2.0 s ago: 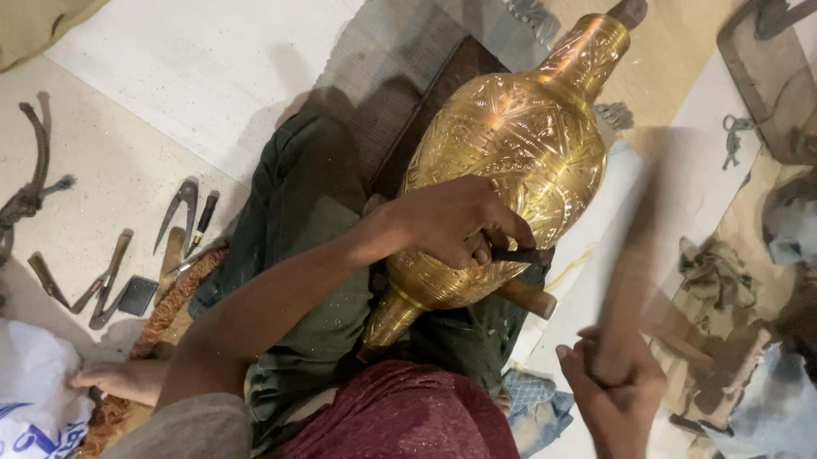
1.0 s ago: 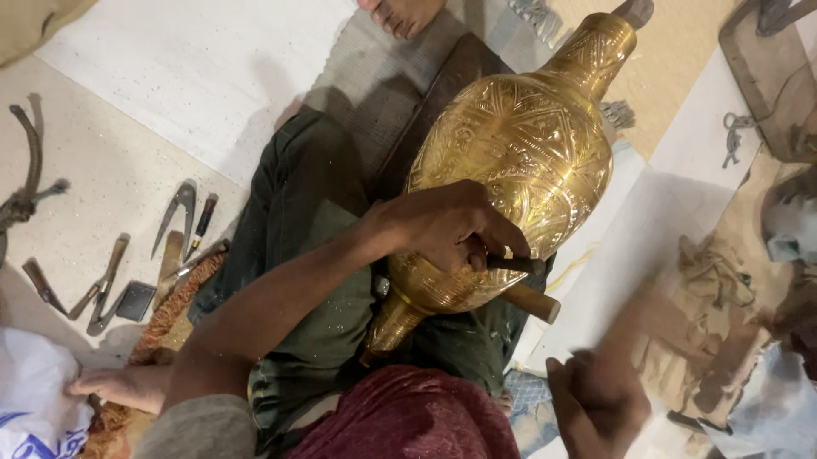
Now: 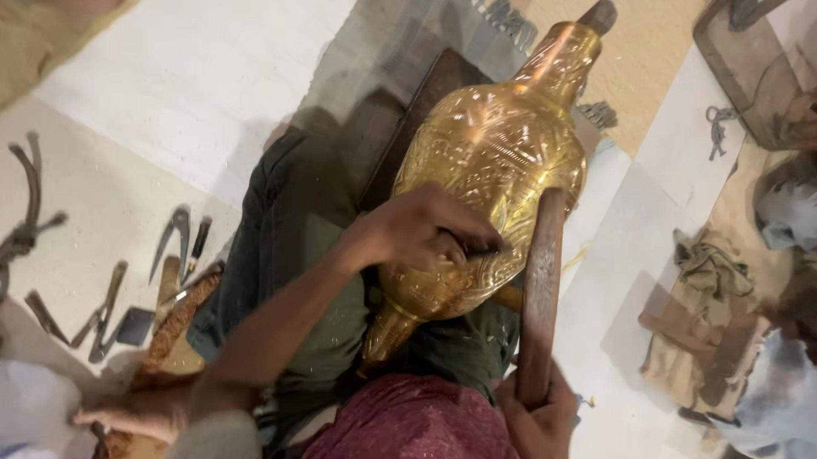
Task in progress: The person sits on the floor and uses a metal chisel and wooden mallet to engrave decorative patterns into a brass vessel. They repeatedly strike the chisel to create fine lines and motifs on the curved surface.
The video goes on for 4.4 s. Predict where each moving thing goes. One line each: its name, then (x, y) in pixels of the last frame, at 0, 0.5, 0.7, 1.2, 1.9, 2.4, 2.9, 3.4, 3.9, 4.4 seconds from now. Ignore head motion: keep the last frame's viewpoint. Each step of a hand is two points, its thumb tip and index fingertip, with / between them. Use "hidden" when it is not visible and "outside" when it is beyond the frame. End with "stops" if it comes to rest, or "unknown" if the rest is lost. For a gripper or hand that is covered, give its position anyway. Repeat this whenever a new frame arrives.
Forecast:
engraved brass vessel: (485, 191) (485, 191) (485, 191) (461, 198) (460, 203) (492, 214) stops
metal chisel: (475, 242) (358, 92) (364, 74) (368, 63) (374, 46) (319, 146) (352, 201) (379, 245) (402, 282) hidden
wooden stick mallet: (541, 293) (565, 341) (510, 325) (476, 325) (480, 316) (474, 309) (468, 310) (465, 306) (471, 304) (467, 299)
left hand: (457, 245)/(495, 240) (376, 100)/(375, 61) (373, 48)/(386, 42) (448, 68)/(440, 92) (407, 35)/(403, 56) (342, 184)/(330, 148) (410, 386)/(418, 368) (425, 386)/(429, 377) (414, 288)/(417, 273) (444, 339)/(444, 335)
right hand: (500, 388)/(517, 367) (474, 367)/(487, 355) (459, 334)/(464, 331) (454, 325)/(424, 306) (440, 318)/(407, 307) (428, 330)/(422, 310) (424, 322)/(421, 304) (423, 314)/(420, 294) (425, 314)/(424, 293) (417, 309)/(416, 287)

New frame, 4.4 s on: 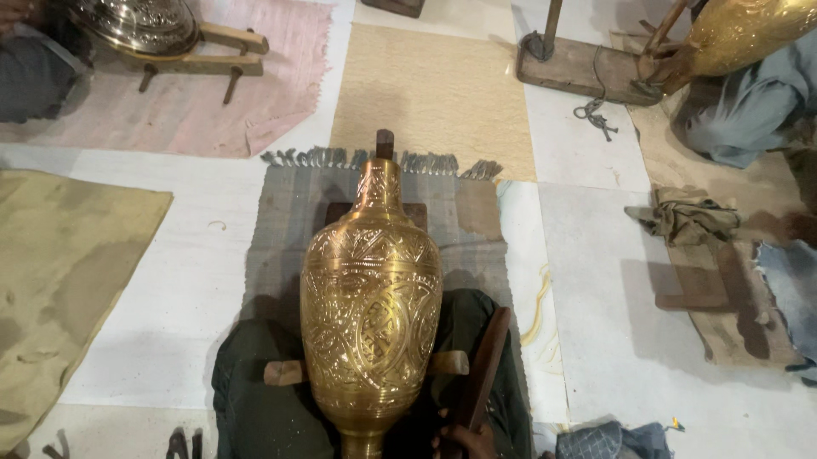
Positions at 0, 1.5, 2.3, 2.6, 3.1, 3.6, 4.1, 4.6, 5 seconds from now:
metal chisel: hidden (349, 284) (360, 290) (361, 286) (353, 289) (354, 286) (359, 287) (366, 293) (358, 289)
wooden stick mallet: (481, 380) (543, 362) (469, 273) (372, 258) (314, 261) (313, 257) (322, 267) (329, 273) (260, 247)
left hand: (458, 435)/(465, 431) (376, 299)/(368, 284) (384, 301)/(366, 276) (382, 305)/(364, 275) (376, 301)/(361, 278) (376, 297)/(364, 279) stops
right hand: (435, 416)/(431, 394) (493, 431)/(509, 408) (486, 362)/(495, 339) (484, 320)/(464, 272) (446, 255)/(431, 243) (408, 247)/(406, 236) (397, 245)/(398, 238) (412, 246)/(406, 242) (397, 254)/(384, 228)

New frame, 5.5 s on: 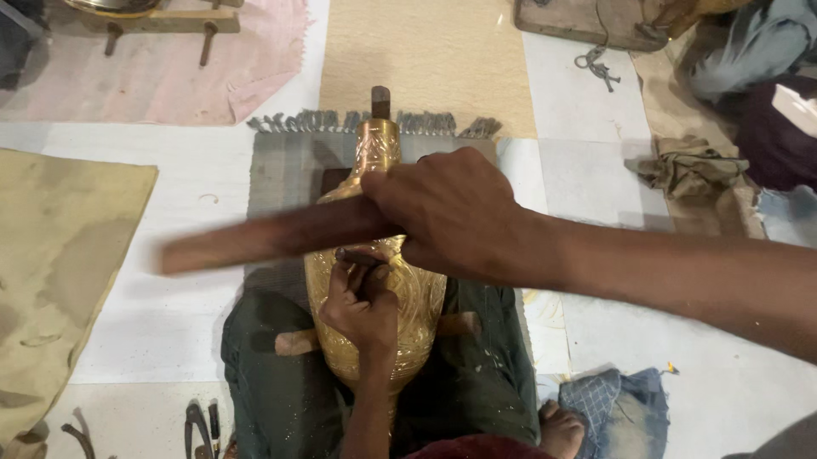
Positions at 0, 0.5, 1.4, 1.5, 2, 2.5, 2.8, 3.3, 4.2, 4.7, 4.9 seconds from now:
metal chisel: (359, 256) (361, 259) (357, 262) stops
wooden stick mallet: (287, 233) (319, 238) (260, 194) (343, 248) (344, 241) (281, 179) (319, 230) (298, 180) (348, 235) (349, 235) (332, 205)
left hand: (379, 268)/(370, 248) (380, 270)/(371, 251) (377, 280)/(371, 254) (376, 282)/(367, 254) (373, 279)/(374, 254) (369, 283)/(373, 257) (369, 285)/(373, 261) (363, 286)/(373, 264) (362, 293)/(368, 276) (363, 297)/(366, 285) (365, 296)/(370, 280)
right hand: (413, 210)/(402, 197) (417, 221)/(415, 205) (422, 232)/(407, 201) (428, 232)/(411, 210) (428, 236)/(421, 210) (429, 231)/(423, 199) (429, 240)/(421, 212) (438, 237)/(434, 205) (453, 245)/(447, 222) (447, 249)/(444, 225) (434, 239)/(435, 209)

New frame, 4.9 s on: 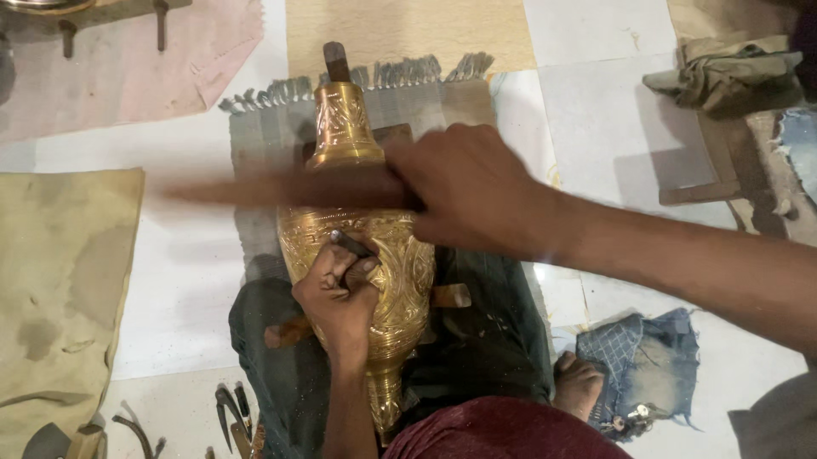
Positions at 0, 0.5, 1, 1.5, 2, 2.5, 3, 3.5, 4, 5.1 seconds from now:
metal chisel: (351, 244) (356, 246) (360, 247) (365, 250) (370, 253) (378, 260) (382, 263) (382, 254) (386, 258) (398, 260)
wooden stick mallet: (300, 190) (257, 120) (290, 113) (305, 153) (334, 203) (359, 221) (373, 230) (390, 207) (482, 126) (495, 140)
left hand: (363, 272)/(364, 256) (365, 277)/(366, 248) (367, 278)/(369, 246) (363, 279)/(374, 251) (366, 283)/(374, 251) (367, 289)/(382, 251) (365, 286)/(384, 263) (363, 288)/(387, 265) (366, 293)/(387, 262) (368, 293)/(392, 259)
right hand: (417, 210)/(413, 177) (423, 211)/(414, 177) (444, 215)/(434, 185) (451, 220)/(442, 195) (474, 227)/(465, 199) (479, 237)/(466, 205) (491, 256)/(475, 227) (493, 246)/(494, 221) (494, 243)/(492, 222) (492, 257)/(499, 250)

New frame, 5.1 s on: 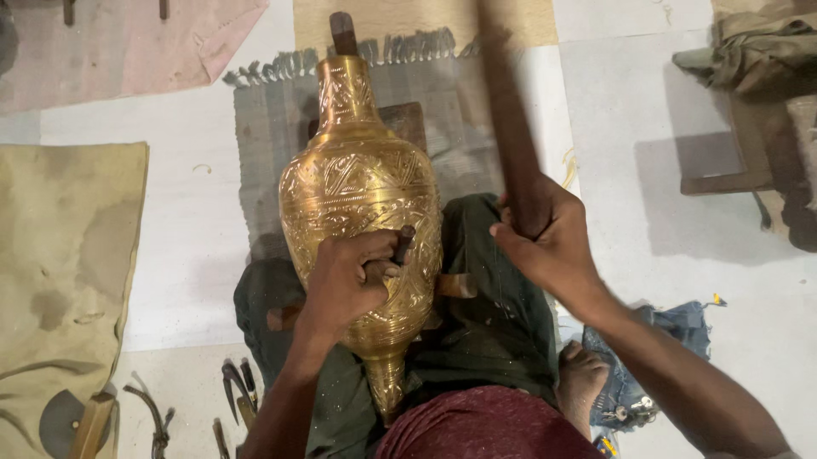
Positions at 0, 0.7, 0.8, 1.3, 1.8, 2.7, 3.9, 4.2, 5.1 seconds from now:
metal chisel: (403, 244) (405, 251) (407, 248) (406, 256) (411, 254) (420, 263) (422, 274) (422, 277) (428, 280)
wooden stick mallet: (509, 121) (414, 214) (447, 176) (422, 223) (508, 217) (495, 262) (628, 247) (475, 284) (602, 261)
left hand: (373, 276)/(398, 243) (374, 283)/(396, 242) (374, 280)/(398, 238) (378, 286)/(401, 248) (379, 289)/(406, 245) (386, 284)/(416, 258) (384, 276)/(426, 259) (387, 281)/(430, 263) (379, 292)/(431, 271)
right hand: (501, 243)/(508, 237) (507, 274)/(493, 248) (512, 259)/(505, 236) (515, 287)/(507, 251) (515, 280)/(515, 260) (518, 314)/(517, 292) (518, 349)/(537, 328) (502, 368)/(520, 335) (514, 351)/(533, 325)

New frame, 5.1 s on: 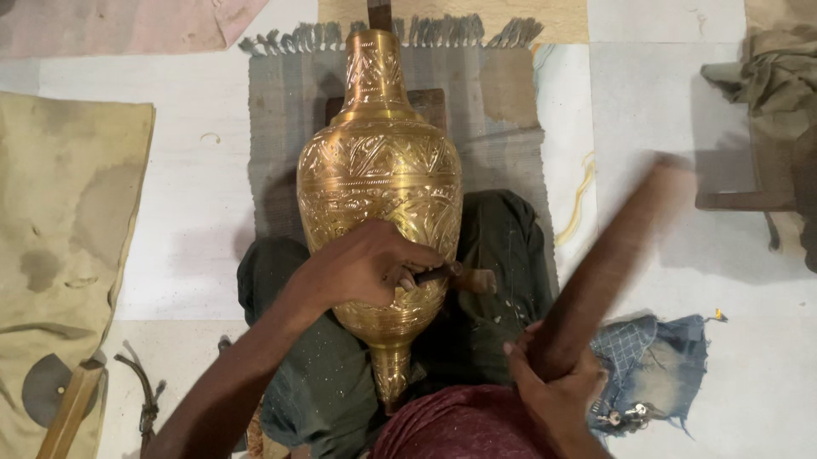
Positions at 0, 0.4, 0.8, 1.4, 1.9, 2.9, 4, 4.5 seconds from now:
metal chisel: (437, 273) (434, 277) (432, 283) (356, 196) (412, 193) (411, 207) (413, 214) (417, 218)
wooden stick mallet: (610, 268) (489, 268) (494, 295) (515, 291) (504, 294) (528, 133) (428, 178) (439, 181)
left hand: (386, 280)/(441, 264) (381, 283)/(440, 264) (381, 289)/(440, 273) (371, 210)/(380, 188) (384, 228)/(413, 178) (391, 233)/(412, 190) (386, 242)/(413, 197) (387, 243)/(419, 196)
right hand: (514, 350)/(535, 326) (497, 369)/(517, 332) (491, 371)/(513, 338) (479, 374)/(496, 357) (475, 370)/(492, 343) (538, 264)/(546, 244) (508, 258)/(504, 215) (507, 259)/(529, 248)

